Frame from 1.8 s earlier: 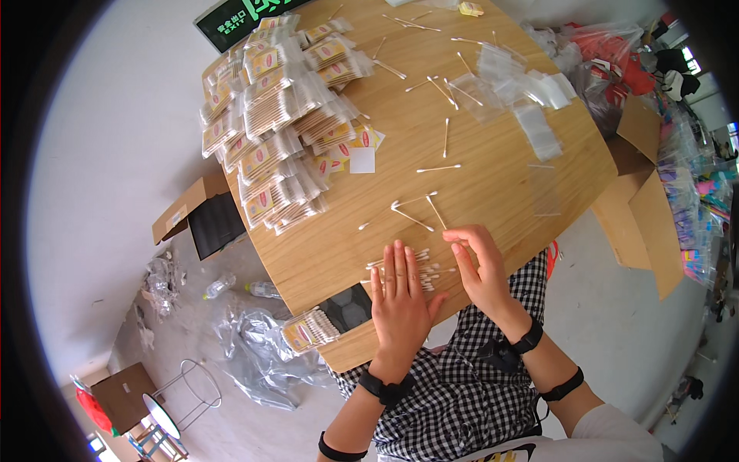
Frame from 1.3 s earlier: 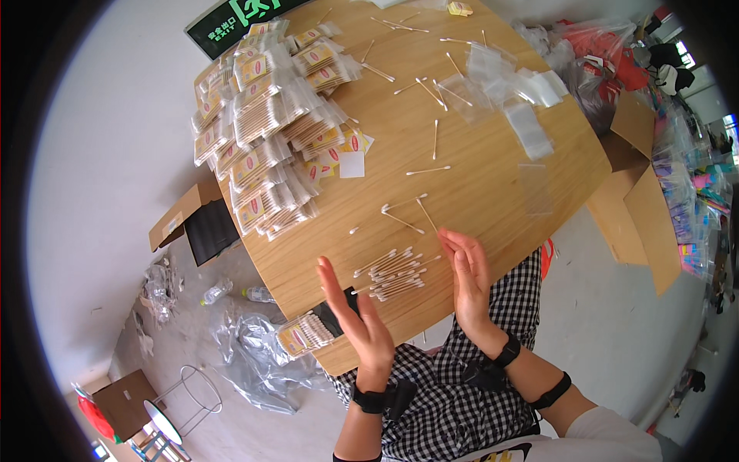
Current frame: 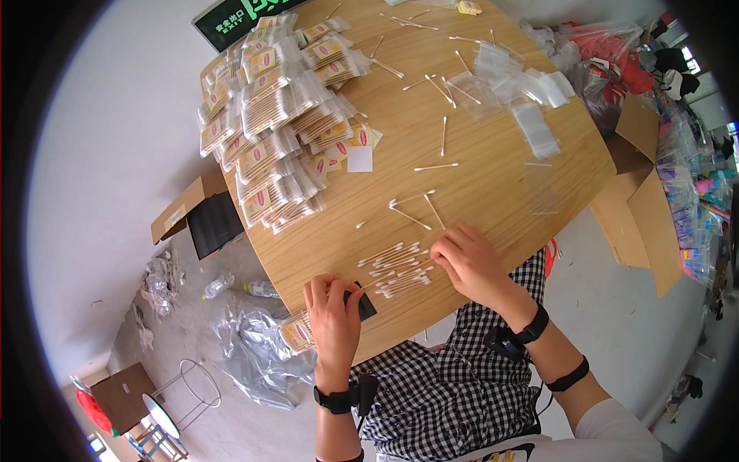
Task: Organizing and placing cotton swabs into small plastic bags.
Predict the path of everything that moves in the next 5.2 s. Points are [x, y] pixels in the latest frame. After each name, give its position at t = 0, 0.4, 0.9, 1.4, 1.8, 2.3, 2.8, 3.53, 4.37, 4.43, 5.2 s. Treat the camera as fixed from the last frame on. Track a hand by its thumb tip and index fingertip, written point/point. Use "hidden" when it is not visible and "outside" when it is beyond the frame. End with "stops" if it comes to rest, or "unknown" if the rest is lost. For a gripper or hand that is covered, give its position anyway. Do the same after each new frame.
left hand: [358, 294]/[352, 292] [366, 289]/[361, 285] [326, 277]/[319, 259] [351, 278]/[333, 243] [354, 275]/[332, 237] [442, 287]/[386, 247] [368, 287]/[336, 242] [300, 328]/[276, 276] [445, 295]/[391, 254] unknown
right hand: [442, 258]/[441, 257] [447, 263]/[449, 261] [424, 272]/[427, 269] [434, 236]/[416, 215] [426, 232]/[401, 211] [467, 231]/[436, 212] [439, 241]/[406, 217] [475, 237]/[449, 212] [439, 273]/[437, 283] [439, 273]/[437, 283] [439, 268]/[433, 275]

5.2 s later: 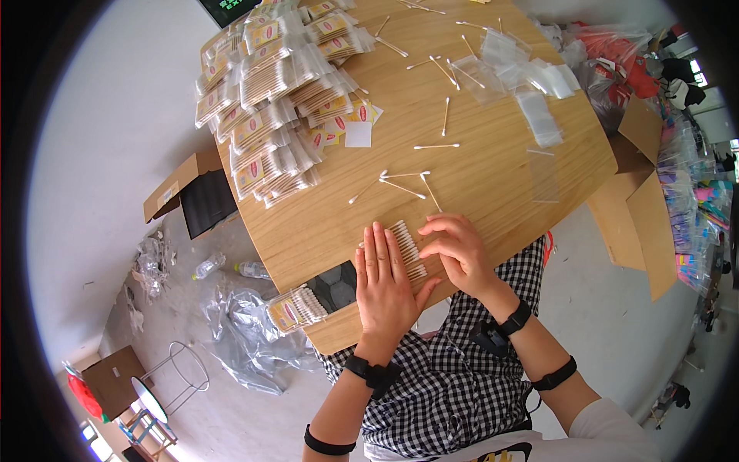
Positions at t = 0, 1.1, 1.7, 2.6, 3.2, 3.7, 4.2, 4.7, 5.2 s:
bunch of cotton swabs: hidden hidden hidden [398, 266] [399, 268] [399, 273] [395, 276] [402, 273] [375, 277]
right hand: [434, 251]/[428, 258] [432, 247]/[420, 245] [427, 248]/[415, 240] [404, 214]/[404, 210] [436, 238]/[430, 219] [437, 247]/[412, 225] [392, 238]/[392, 200] [381, 250]/[370, 209] [360, 251]/[343, 213]

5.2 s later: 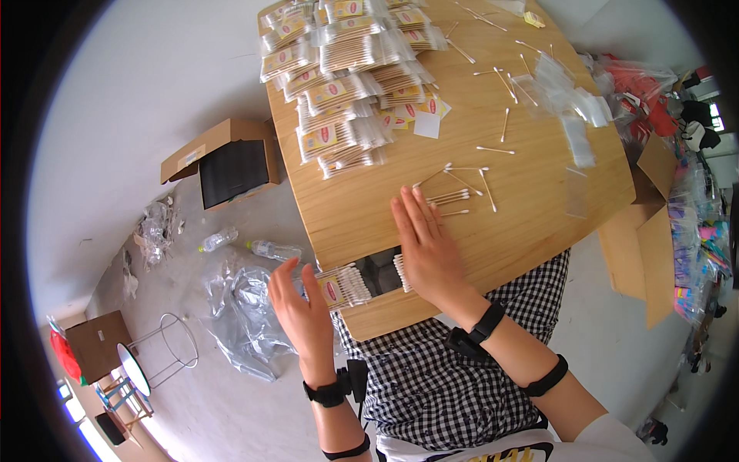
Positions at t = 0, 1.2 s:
bunch of cotton swabs: [418, 267] [375, 277]
left hand: [303, 268]/[302, 272] [312, 253]/[324, 273]
right hand: [408, 238]/[400, 198] [359, 249]/[344, 211]

